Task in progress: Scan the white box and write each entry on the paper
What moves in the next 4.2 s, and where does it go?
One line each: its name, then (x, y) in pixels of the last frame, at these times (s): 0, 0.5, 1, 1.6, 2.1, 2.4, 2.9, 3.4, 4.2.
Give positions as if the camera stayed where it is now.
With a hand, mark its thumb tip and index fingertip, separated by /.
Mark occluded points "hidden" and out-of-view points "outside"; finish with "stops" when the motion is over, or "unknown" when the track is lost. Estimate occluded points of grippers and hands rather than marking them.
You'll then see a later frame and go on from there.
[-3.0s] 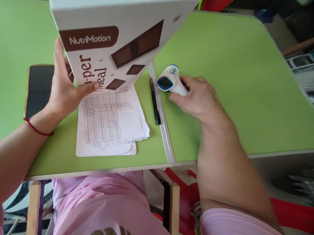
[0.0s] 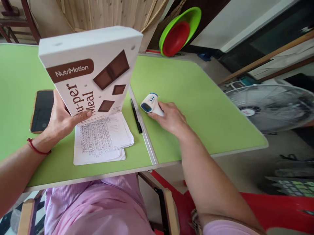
black pen: (136, 116) (136, 114) (161, 111) (144, 122) (139, 126) (139, 127) (141, 127) (142, 129) (144, 131)
right hand: (147, 113)/(152, 110) (135, 115)/(131, 107) (166, 108)/(156, 110) (118, 124)/(122, 126) (114, 126)/(117, 129) (114, 126)/(118, 129) stops

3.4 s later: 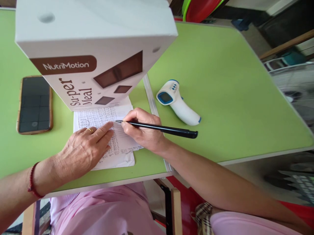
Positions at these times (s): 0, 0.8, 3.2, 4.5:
white NutriMotion box: (96, 52) (96, 52) (93, 58) (100, 76)
white and blue handheld scanner (infrared thermometer): (177, 102) (177, 102) (169, 98) (123, 151)
black pen: (158, 128) (158, 129) (135, 132) (135, 132)
left hand: (107, 142)/(110, 133) (107, 142)/(110, 134) (91, 105)/(72, 83) (92, 119)/(82, 102)
right hand: (122, 122)/(126, 127) (123, 122)/(128, 127) (159, 110)/(170, 101) (110, 171)/(114, 169)

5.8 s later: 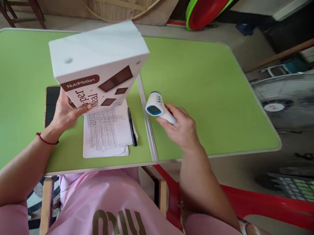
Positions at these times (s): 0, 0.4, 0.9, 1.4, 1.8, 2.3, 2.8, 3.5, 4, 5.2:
white NutriMotion box: (99, 69) (113, 73) (110, 74) (105, 68) stops
black pen: (132, 127) (132, 127) (132, 127) (132, 127) (129, 126) (159, 134) (143, 132) stops
left hand: (96, 107)/(85, 88) (95, 108)/(89, 93) (91, 106)/(88, 94) (89, 106)/(76, 83) (109, 146)/(111, 139) (107, 148)/(108, 138) stops
right hand: (156, 117)/(161, 107) (148, 124)/(157, 102) outside/(12, 145) outside (126, 119)/(128, 110) (132, 124)/(125, 122) (118, 126)/(118, 127) (117, 125)/(118, 128) (117, 124)/(118, 126) (119, 124)/(120, 128)

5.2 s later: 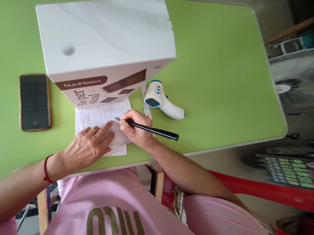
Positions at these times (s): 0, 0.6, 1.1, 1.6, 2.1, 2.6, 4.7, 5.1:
white NutriMotion box: (106, 54) (106, 54) (106, 54) (106, 54) (106, 54) (105, 60) (110, 82) (104, 77)
white and blue handheld scanner (infrared thermometer): (163, 101) (163, 101) (163, 101) (163, 101) (163, 101) (156, 96) (125, 138) (139, 117)
black pen: (147, 129) (149, 127) (149, 126) (148, 126) (137, 125) (128, 121) stops
left hand: (109, 146)/(111, 135) (108, 146)/(110, 136) (108, 146)/(111, 135) (108, 146)/(110, 136) (103, 132)/(95, 125) (95, 101)/(80, 77) (98, 120)/(89, 100) (97, 115)/(87, 97)
right hand: (122, 120)/(123, 124) (122, 119)/(124, 123) (122, 118)/(123, 122) (122, 119)/(123, 122) (134, 111)/(124, 109) (151, 105)/(158, 90) (112, 150)/(111, 142) unknown

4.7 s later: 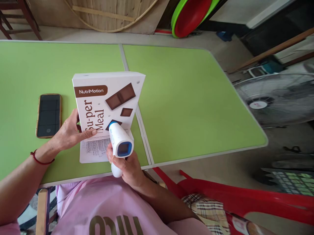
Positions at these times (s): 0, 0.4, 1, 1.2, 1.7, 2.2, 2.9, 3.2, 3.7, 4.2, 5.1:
white NutriMotion box: (107, 103) (103, 99) (100, 90) (105, 93) (100, 91) (101, 86) stops
white and blue handheld scanner (infrared thermometer): (120, 146) (132, 130) (144, 112) (141, 111) (137, 113) (140, 115) stops
black pen: (125, 134) (125, 134) (125, 134) (125, 134) (125, 134) (136, 138) (140, 138) (138, 137) stops
left hand: (98, 132)/(91, 116) (97, 128)/(89, 114) (93, 120)/(85, 110) (92, 119)/(85, 109) (88, 118)/(83, 112) unknown

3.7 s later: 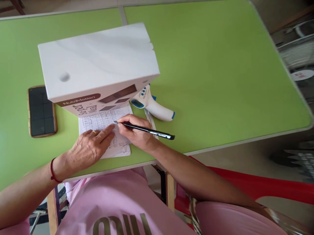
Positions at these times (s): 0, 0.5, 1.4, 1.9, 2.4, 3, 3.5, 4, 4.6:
white NutriMotion box: (99, 69) (99, 69) (99, 69) (99, 69) (99, 69) (99, 69) (99, 69) (101, 78) (97, 84)
white and blue handheld scanner (infrared thermometer): (152, 104) (152, 104) (152, 104) (152, 104) (152, 104) (152, 104) (152, 104) (152, 104) (185, 118)
black pen: (145, 129) (146, 129) (147, 129) (151, 128) (151, 128) (149, 128) (160, 133) (132, 140) (132, 140)
left hand: (102, 139)/(111, 135) (103, 140)/(111, 135) (102, 139)/(111, 136) (103, 139)/(112, 135) (102, 139)/(111, 135) (102, 140)/(111, 135) (107, 140)/(112, 137) (95, 115)/(79, 94) (90, 114)/(77, 99)
right hand: (119, 124)/(118, 125) (120, 124)/(119, 125) (121, 123)/(120, 124) (123, 122)/(122, 124) (124, 122)/(124, 125) (122, 122)/(122, 125) (131, 119)/(128, 118) (138, 115)/(125, 112) (160, 141)/(149, 119)

